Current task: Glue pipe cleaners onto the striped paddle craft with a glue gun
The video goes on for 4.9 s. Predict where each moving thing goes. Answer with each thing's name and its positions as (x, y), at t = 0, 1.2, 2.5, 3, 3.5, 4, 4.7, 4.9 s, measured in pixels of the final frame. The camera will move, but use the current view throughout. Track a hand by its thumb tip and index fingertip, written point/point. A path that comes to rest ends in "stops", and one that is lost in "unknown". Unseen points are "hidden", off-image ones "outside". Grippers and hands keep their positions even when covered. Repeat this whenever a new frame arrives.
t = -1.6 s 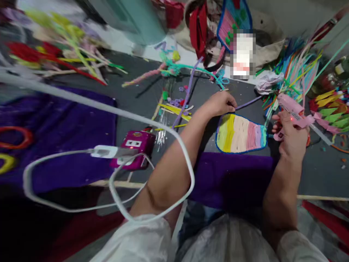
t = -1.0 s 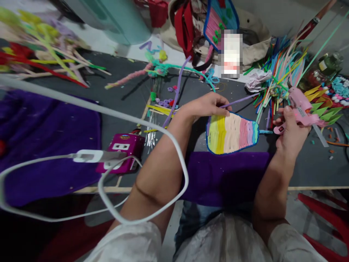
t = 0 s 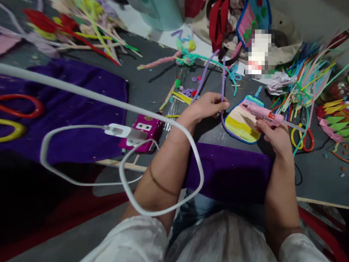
left hand: (230, 108)/(228, 108) (228, 114)/(230, 109) stops

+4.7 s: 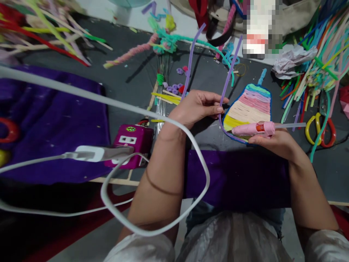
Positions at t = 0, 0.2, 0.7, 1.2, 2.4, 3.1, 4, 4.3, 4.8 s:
pink glue gun: (255, 130) (255, 130) (257, 130) (262, 124) (255, 121) (253, 120) (249, 122) (248, 123) (248, 125)
purple pipe cleaner: (224, 95) (224, 95) (224, 95) (227, 96) (234, 99) (235, 100) stops
left hand: (226, 112)/(228, 104) (227, 112)/(229, 103) (229, 112)/(230, 103) (231, 113)/(232, 105) (231, 110)/(235, 107) (232, 108)/(234, 107) (234, 110)/(231, 110) stops
right hand: (245, 141)/(235, 135) (246, 141)/(236, 135) (248, 142)/(238, 133) (252, 135)/(253, 138) (245, 131)/(241, 122) (244, 129)/(239, 122) (242, 132)/(239, 129) (242, 133)/(239, 128) (242, 134)/(238, 132)

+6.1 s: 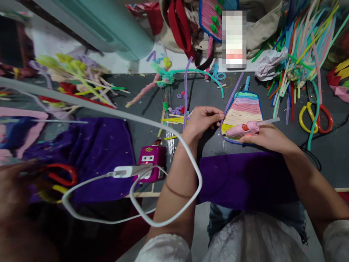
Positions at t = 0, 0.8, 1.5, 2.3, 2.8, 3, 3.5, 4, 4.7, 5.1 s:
pink glue gun: (243, 130) (247, 126) (262, 103) (245, 96) (247, 96) (246, 96) (248, 98) (249, 98) (269, 108) (263, 113)
striped paddle craft: (243, 116) (243, 116) (243, 116) (243, 116) (243, 116) (243, 116) (246, 121) (246, 121) (250, 115) (250, 115)
purple pipe cleaner: (227, 108) (227, 108) (229, 110) (228, 112) (226, 115) (226, 115) (232, 116) (232, 117) (233, 113) (233, 109)
left hand: (228, 117)/(224, 117) (226, 117)/(225, 117) (227, 115)/(228, 115) (226, 117)/(227, 116) (223, 126)/(223, 123) (224, 127)/(224, 123) (230, 133)/(232, 130) (234, 119)/(235, 115) (232, 134)/(236, 117) (233, 135)/(236, 116)
right hand: (239, 140)/(229, 133) (242, 137)/(232, 132) (257, 106)/(256, 108) (237, 101)/(241, 102) (236, 99)/(240, 102) (235, 99)/(239, 101) (237, 99)/(240, 101) (237, 98)/(241, 103) (259, 115)/(262, 124) (253, 125)/(254, 126)

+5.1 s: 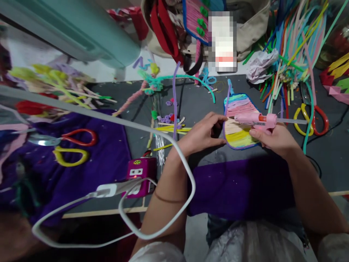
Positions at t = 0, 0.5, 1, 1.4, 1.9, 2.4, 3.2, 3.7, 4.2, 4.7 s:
pink glue gun: (256, 119) (251, 129) (247, 129) (247, 130) (247, 131) (248, 132) (250, 134) (251, 135) (254, 134) (260, 123)
left hand: (226, 141)/(229, 122) (226, 142)/(229, 122) (226, 141)/(230, 121) (226, 141)/(230, 121) (226, 142)/(231, 121) (226, 142)/(230, 122) (226, 141)/(230, 122) (226, 142)/(231, 122) (225, 139)/(231, 122) (225, 134)/(231, 122)
right hand: (246, 132)/(247, 132) (243, 139)/(237, 132) (242, 139)/(237, 132) (242, 139)/(238, 132) (242, 140)/(237, 134) (243, 141)/(239, 138) (247, 143)/(241, 144) (248, 144)/(236, 140) (249, 143)/(239, 137) (251, 134)/(261, 141)

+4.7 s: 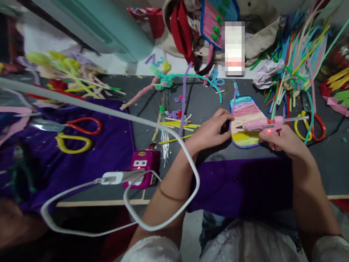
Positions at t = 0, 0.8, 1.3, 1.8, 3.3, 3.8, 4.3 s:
pink glue gun: (264, 125) (265, 123) (269, 116) (259, 119) (251, 120) (250, 122) (250, 124)
right hand: (256, 134)/(263, 142) (255, 131)/(265, 140) (261, 121)/(262, 132) (250, 127)/(249, 129) (246, 129)/(241, 125) (245, 131)/(241, 128) (246, 133)/(241, 130)

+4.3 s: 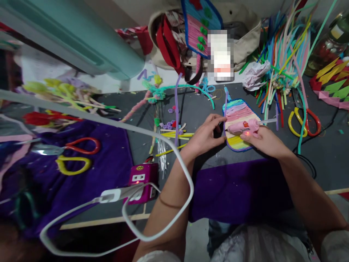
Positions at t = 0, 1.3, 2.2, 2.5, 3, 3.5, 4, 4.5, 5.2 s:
pink glue gun: (244, 127) (245, 129) (257, 118) (270, 108) (269, 107) (248, 123) (236, 124) (328, 93) (287, 105)
left hand: (225, 138)/(229, 121) (225, 138)/(230, 121) (226, 138)/(229, 121) (225, 137)/(227, 126) (228, 136)/(228, 116) (231, 135)/(228, 107) (233, 134)/(230, 106) unknown
right hand: (240, 136)/(236, 133) (242, 138)/(238, 137) (249, 126)/(253, 134) (264, 115)/(263, 116) (267, 116)/(266, 113) (244, 130)/(249, 124) (232, 131)/(241, 126) (330, 102)/(328, 105) (283, 110)/(285, 107)

